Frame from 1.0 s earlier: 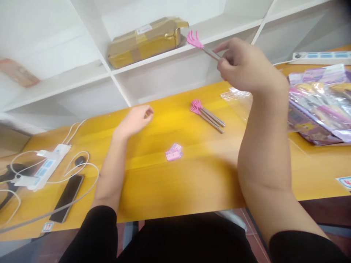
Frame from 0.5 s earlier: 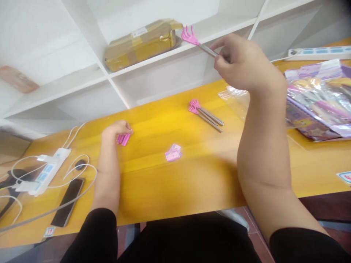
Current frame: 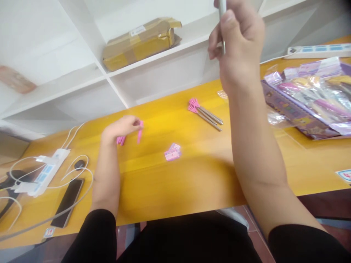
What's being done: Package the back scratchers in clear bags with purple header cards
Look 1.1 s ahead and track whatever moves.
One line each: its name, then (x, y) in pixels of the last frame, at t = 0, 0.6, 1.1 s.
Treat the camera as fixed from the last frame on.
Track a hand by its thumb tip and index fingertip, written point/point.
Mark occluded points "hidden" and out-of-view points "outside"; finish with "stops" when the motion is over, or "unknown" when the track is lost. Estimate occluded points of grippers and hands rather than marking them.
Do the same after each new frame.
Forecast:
telescopic back scratcher with pink claw: (223, 11) (179, 47) (182, 48)
pink handle sleeve: (140, 132) (142, 104) (132, 109)
left hand: (143, 131)/(138, 132) (147, 107)/(150, 101) (146, 105)/(141, 100)
right hand: (222, 19)/(211, 6) (162, 54)/(166, 65) (164, 57)/(165, 70)

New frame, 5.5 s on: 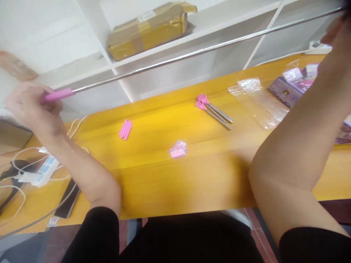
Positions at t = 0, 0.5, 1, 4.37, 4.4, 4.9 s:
telescopic back scratcher with pink claw: (192, 54) (155, 90) (158, 90) (159, 99) (158, 99) (171, 84)
pink handle sleeve: (53, 96) (123, 94) (134, 94) (142, 108) (142, 107) (152, 93)
left hand: (68, 97)/(54, 104) (113, 82)/(126, 90) (130, 85)/(130, 105) (132, 90)/(136, 101) (132, 91)/(136, 102) (144, 90)/(147, 96)

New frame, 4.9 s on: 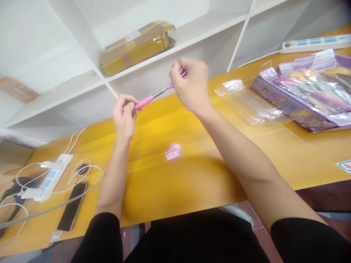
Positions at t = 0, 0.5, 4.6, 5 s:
telescopic back scratcher with pink claw: (157, 95) (151, 99) (173, 72) (168, 74)
pink handle sleeve: (141, 104) (133, 109) (66, 112) (82, 109)
left hand: (134, 102)/(137, 107) (121, 95)/(130, 111) (75, 113)/(67, 121) (84, 114)/(80, 118)
right hand: (168, 64)/(178, 82) (164, 71)/(175, 87) (260, 20)/(278, 37) (235, 35)/(256, 42)

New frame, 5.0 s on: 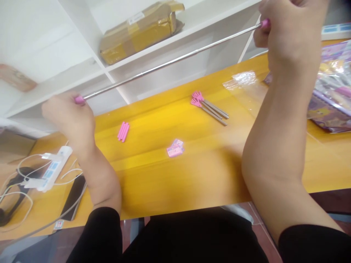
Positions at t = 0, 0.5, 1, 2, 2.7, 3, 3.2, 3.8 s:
telescopic back scratcher with pink claw: (174, 61) (160, 68) (136, 100) (141, 100) (155, 97) (163, 100) (162, 102) (163, 98)
pink handle sleeve: (79, 100) (96, 99) (123, 103) (130, 103) (145, 104) (155, 107) stops
left hand: (82, 105)/(76, 110) (99, 104)/(96, 108) (117, 106)/(118, 110) (132, 106)/(129, 111) (150, 104)/(143, 113) (154, 109)/(151, 119) (154, 108)/(151, 118) (156, 109)/(154, 117)
right hand: (256, 14)/(283, 22) (216, 26)/(221, 45) (148, 78)/(161, 94) (149, 84)/(163, 96) (166, 76)/(183, 82) (172, 79)/(191, 89) (186, 78)/(204, 92) (230, 70)/(236, 79)

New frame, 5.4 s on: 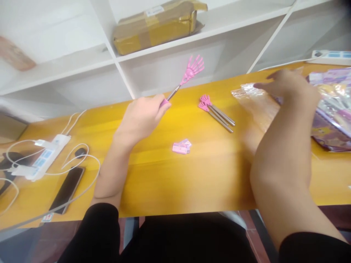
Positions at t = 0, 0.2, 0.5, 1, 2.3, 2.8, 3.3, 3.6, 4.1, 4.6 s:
telescopic back scratcher with pink claw: (173, 93) (175, 94) (173, 95) (171, 88) (171, 106) (177, 95) (182, 76) (177, 71) (217, 52) (158, 102)
pink handle sleeve: (163, 103) (165, 104) (164, 105) hidden hidden (168, 106) (177, 101) (183, 97) (194, 91) hidden
clear plastic bag: (257, 108) (257, 108) (258, 108) (245, 83) (187, 121) (199, 97) (194, 100) (191, 104) (160, 98) (151, 72)
clear plastic bag: hidden hidden hidden (250, 86) (171, 54) (267, 87) (265, 101) (265, 101) hidden hidden
left hand: (166, 104)/(162, 114) (167, 105)/(162, 115) (166, 105)/(162, 115) (164, 103)/(174, 106) (193, 112)/(176, 118) (189, 106)/(172, 113) (188, 98)/(173, 106) (188, 98)/(173, 107) (170, 85)/(168, 95) (162, 70)/(158, 77)
right hand: (253, 89)/(268, 80) (261, 103)/(274, 99) (267, 89)/(274, 89) (243, 44)/(242, 43) (182, 97)/(179, 105) (273, 85)/(274, 82) (230, 53)/(219, 59) (173, 68)/(179, 81) (222, 32)/(215, 40) (163, 103)/(169, 120)

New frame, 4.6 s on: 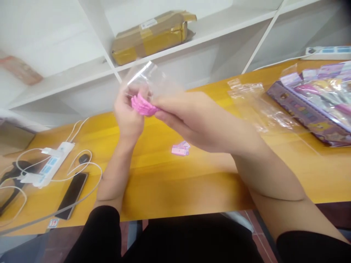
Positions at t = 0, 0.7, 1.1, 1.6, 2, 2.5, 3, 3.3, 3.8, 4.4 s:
telescopic back scratcher with pink claw: (151, 110) (168, 88) (183, 95) (180, 100) (178, 102) (168, 96) (160, 100) (142, 88) (133, 93) (129, 89)
pink handle sleeve: hidden hidden hidden hidden hidden hidden (173, 102) (167, 87) (155, 93) (148, 97)
clear plastic bag: (145, 82) (130, 84) (132, 90) (136, 106) (136, 108) (123, 99) (117, 93) (101, 91) (125, 93) (125, 86)
left hand: (155, 80)/(153, 86) (155, 90)/(150, 89) (150, 85)/(144, 90) (157, 87)/(156, 94) (166, 90)/(166, 96) (153, 84)/(155, 90) (162, 87)/(164, 95) (131, 74)/(138, 81) (143, 80)/(150, 89) (162, 90)/(161, 98)
right hand: (154, 111)/(162, 125) (168, 88)/(175, 102) (178, 96)/(190, 114) (175, 101)/(186, 109) (177, 102)/(175, 75) (170, 100)/(175, 82) (160, 103)/(187, 114) (178, 96)/(189, 101) (173, 103)/(182, 94) (169, 110)/(171, 101)

